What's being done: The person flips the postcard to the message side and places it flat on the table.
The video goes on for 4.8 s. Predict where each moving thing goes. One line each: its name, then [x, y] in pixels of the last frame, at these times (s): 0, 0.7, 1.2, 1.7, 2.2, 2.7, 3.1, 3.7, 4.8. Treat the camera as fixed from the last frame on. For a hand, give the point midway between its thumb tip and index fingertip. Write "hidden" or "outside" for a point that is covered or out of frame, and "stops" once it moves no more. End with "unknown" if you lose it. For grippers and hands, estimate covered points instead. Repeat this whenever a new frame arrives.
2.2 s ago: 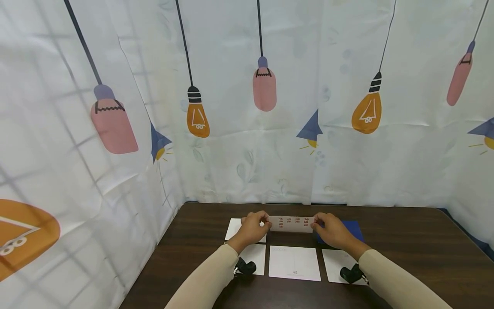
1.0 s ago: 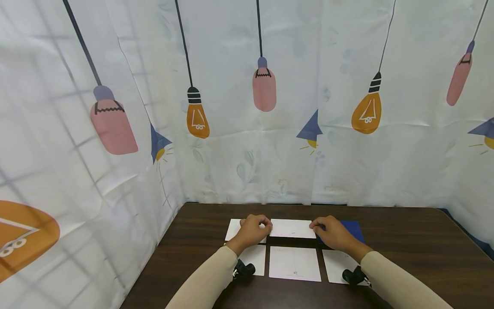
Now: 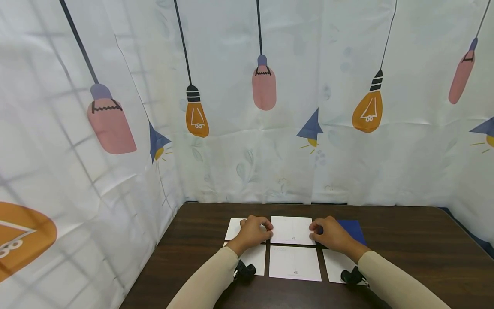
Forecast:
left hand: [265, 234] [265, 236] [266, 235] [276, 233] [284, 234] [292, 233] [297, 232] [305, 231] [312, 230]
right hand: [304, 237] [304, 239] [305, 236] [312, 233] [318, 234] [326, 235] [333, 233] [343, 232] [352, 232]

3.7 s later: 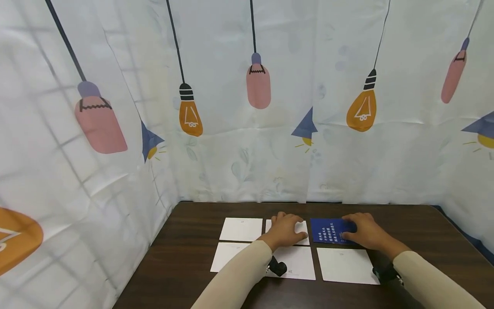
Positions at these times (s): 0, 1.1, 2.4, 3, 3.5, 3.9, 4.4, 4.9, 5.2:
left hand: [299, 230] [306, 229] [307, 228] [308, 226] [306, 221] [306, 229] stops
right hand: [337, 231] [346, 231] [345, 230] [348, 224] [353, 224] [355, 233] stops

